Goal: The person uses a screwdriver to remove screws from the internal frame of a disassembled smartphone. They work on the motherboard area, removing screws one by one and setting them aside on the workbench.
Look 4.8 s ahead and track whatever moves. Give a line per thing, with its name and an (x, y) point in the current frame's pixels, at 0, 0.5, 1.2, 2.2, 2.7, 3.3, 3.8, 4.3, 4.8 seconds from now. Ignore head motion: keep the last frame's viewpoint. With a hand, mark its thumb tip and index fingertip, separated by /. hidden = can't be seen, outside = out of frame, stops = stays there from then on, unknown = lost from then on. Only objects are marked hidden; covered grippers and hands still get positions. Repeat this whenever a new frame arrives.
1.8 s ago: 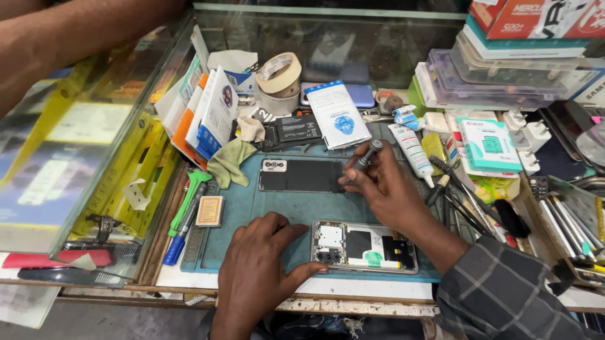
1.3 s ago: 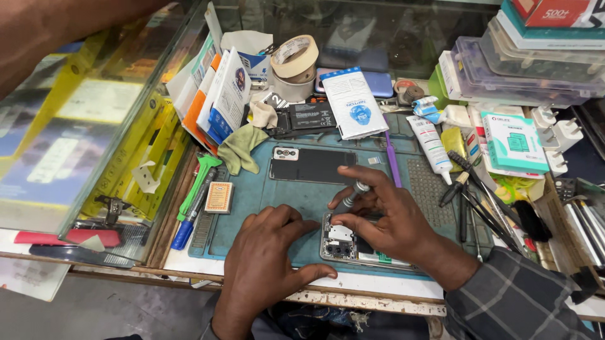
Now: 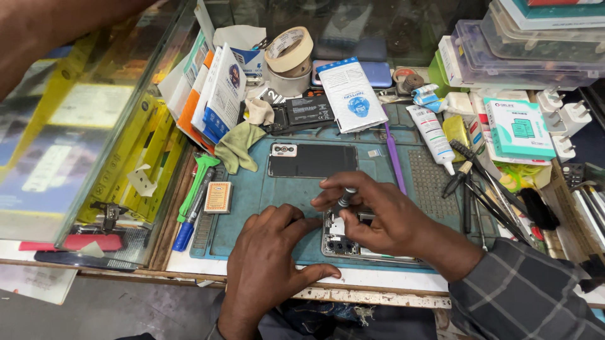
left hand: (339, 279)/(315, 227) (338, 276)/(315, 225) (279, 271)/(295, 231) (300, 220)/(295, 202) (284, 216)/(276, 203) (280, 208)/(269, 215) (275, 209)/(270, 208) (297, 224)/(281, 230) (311, 232)/(300, 196)
right hand: (340, 218)/(324, 184) (361, 206)/(324, 176) (341, 218)/(330, 169) (343, 213)/(328, 166) (344, 212)/(333, 158) (358, 205)/(324, 175) (365, 210)/(330, 176) (336, 218)/(330, 171) (345, 214)/(333, 173)

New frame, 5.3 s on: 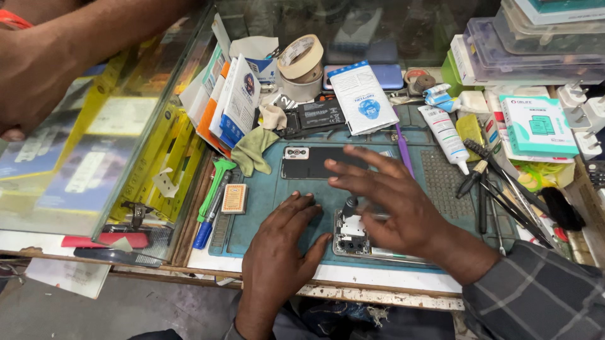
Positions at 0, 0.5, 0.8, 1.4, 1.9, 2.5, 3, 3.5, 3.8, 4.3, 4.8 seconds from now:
grey precision screwdriver: (351, 204) (351, 203) (353, 197) (389, 154) (387, 152) (376, 173) (387, 156) (353, 205) (350, 208) (347, 207) (343, 218)
right hand: (364, 213)/(334, 180) (349, 215)/(333, 186) (348, 215)/(336, 170) (379, 164)/(379, 152) (376, 160)/(378, 157) (368, 177)/(380, 188) (376, 165)/(373, 150) (346, 224)/(343, 206) (345, 229)/(341, 211) (340, 231)/(338, 208) (340, 240)/(322, 198)

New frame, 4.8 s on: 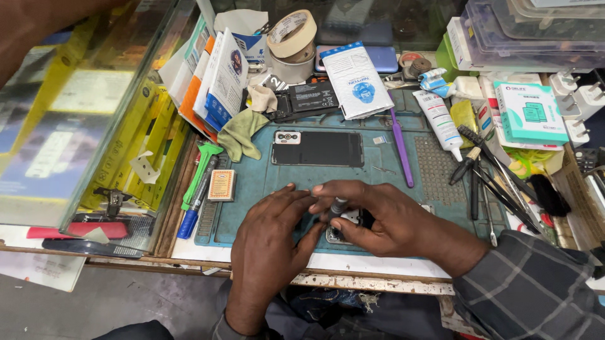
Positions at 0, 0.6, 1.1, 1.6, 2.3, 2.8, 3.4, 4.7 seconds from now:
right hand: (333, 231)/(315, 186) (355, 209)/(320, 189) (359, 214)/(319, 185) (359, 209)/(319, 180) (342, 221)/(326, 174) (348, 211)/(327, 166) (341, 219)/(324, 174) (356, 215)/(328, 172)

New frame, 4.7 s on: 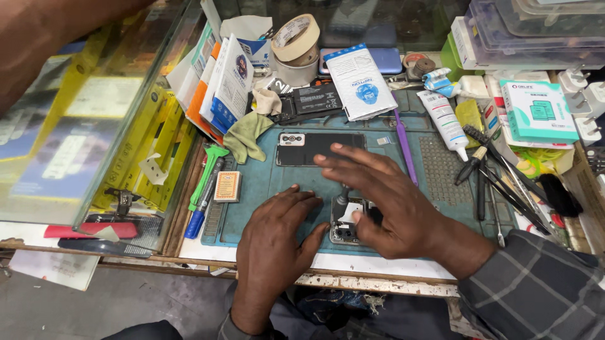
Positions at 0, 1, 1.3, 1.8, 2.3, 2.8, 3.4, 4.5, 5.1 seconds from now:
grey precision screwdriver: (341, 202) (342, 202) (342, 202) (348, 190) (346, 191) (344, 195) (388, 133) (386, 138) (352, 199)
right hand: (359, 215)/(329, 174) (367, 206)/(325, 173) (354, 216)/(326, 176) (345, 210)/(337, 153) (342, 214)/(334, 156) (339, 219)/(329, 161) (380, 144)/(381, 126) (376, 151)/(377, 137) (350, 221)/(343, 171)

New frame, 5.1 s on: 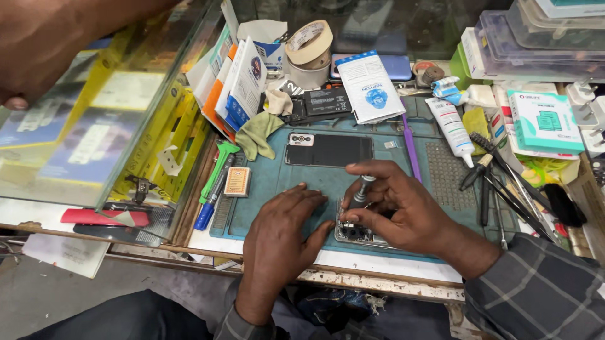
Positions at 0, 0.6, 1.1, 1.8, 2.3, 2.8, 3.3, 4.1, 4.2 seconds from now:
grey precision screwdriver: (358, 197) (351, 204) (347, 212) (346, 209) (346, 208) (349, 207) (345, 206) stops
right hand: (355, 219)/(350, 169) (347, 228)/(344, 184) (341, 233)/(334, 198) (367, 214)/(331, 190) (368, 212)/(332, 188) (361, 212)/(336, 184) (355, 220)/(332, 184) (359, 210)/(331, 180) (363, 205)/(329, 180)

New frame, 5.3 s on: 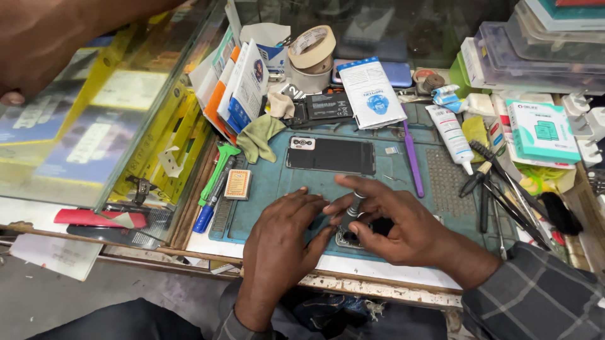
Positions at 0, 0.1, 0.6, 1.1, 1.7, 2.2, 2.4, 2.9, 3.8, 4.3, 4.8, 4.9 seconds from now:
grey precision screwdriver: (353, 211) (355, 208) (390, 155) (394, 145) (359, 211) (356, 216) (357, 221) (358, 223) (358, 214) stops
right hand: (353, 232)/(337, 175) (355, 227)/(347, 162) (384, 165)/(386, 149) (386, 148)/(391, 142) (352, 234)/(344, 188) (349, 237)/(343, 195) (349, 243)/(346, 205) (373, 225)/(342, 207) (358, 225)/(342, 194) (377, 214)/(339, 191) (377, 215)/(336, 188) (368, 223)/(342, 191)

